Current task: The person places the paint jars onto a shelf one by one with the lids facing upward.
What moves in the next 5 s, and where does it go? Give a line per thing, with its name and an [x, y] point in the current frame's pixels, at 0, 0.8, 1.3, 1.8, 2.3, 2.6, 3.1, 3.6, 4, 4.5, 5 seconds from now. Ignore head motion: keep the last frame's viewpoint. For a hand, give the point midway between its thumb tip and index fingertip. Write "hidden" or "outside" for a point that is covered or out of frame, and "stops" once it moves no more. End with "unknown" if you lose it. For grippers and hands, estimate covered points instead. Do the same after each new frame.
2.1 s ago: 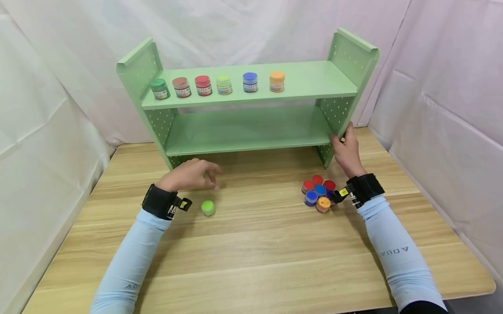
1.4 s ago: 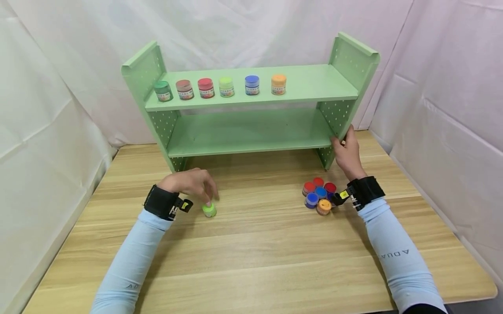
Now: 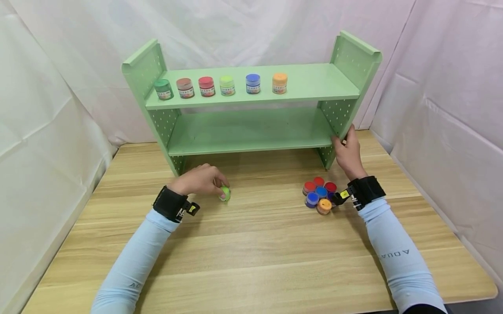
lime green paint jar: [225, 194] [227, 183] [227, 183] [229, 183] [231, 179] [238, 172] [260, 148] [287, 109] [299, 92] [306, 87] [306, 85]
left hand: [226, 193] [230, 182] [230, 184] [232, 184] [234, 181] [240, 172] [263, 148] [292, 109] [304, 91] [310, 86] [303, 83]

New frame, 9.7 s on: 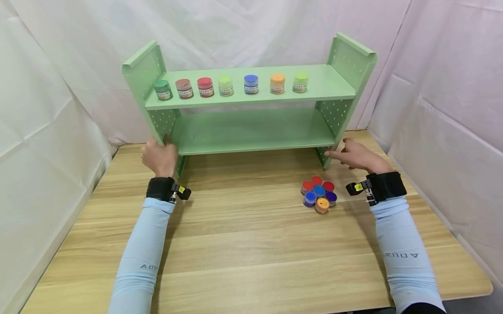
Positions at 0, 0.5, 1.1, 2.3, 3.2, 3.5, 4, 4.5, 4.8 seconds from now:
dark red paint jar: [329, 187] [329, 187] [329, 187] [333, 179] [333, 176] [330, 166] [323, 142] [316, 126] [316, 126]
right hand: [335, 148] [326, 180] [326, 185] [334, 182] [331, 177] [330, 169] [322, 143] [313, 126] [316, 128]

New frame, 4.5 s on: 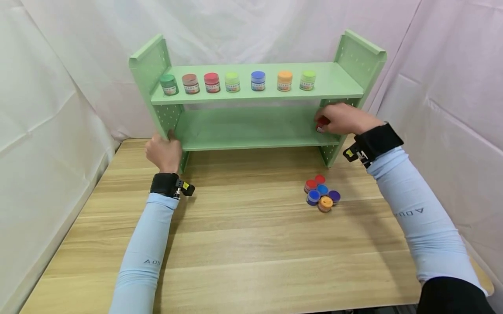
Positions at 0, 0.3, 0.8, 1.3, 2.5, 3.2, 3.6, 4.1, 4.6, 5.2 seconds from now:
right hand: [318, 125] [322, 126] [321, 129] [319, 127] [325, 165] [321, 182] [323, 179] [326, 173] stops

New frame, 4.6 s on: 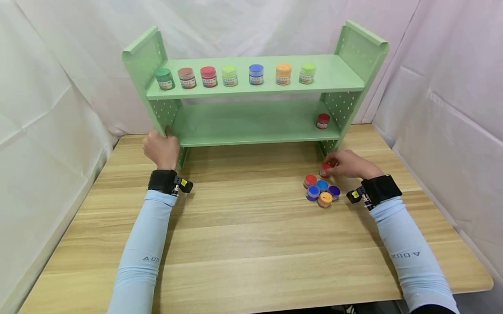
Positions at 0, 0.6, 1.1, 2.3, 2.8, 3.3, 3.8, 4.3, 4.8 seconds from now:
red paint jar: [325, 169] [326, 170] [327, 168] [313, 125] [307, 120] stops
right hand: [325, 170] [325, 169] [328, 167] [316, 123] [304, 118] [306, 119] [305, 116] [313, 110] [312, 147]

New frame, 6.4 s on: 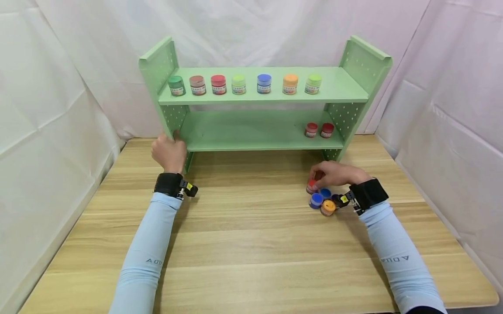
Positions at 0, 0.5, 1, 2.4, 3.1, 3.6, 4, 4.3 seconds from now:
orange-red paint jar: [312, 187] [314, 181] [314, 179] [314, 175] [304, 148] [294, 128] stops
right hand: [313, 187] [313, 181] [313, 177] [313, 176] [303, 149] [290, 129] stops

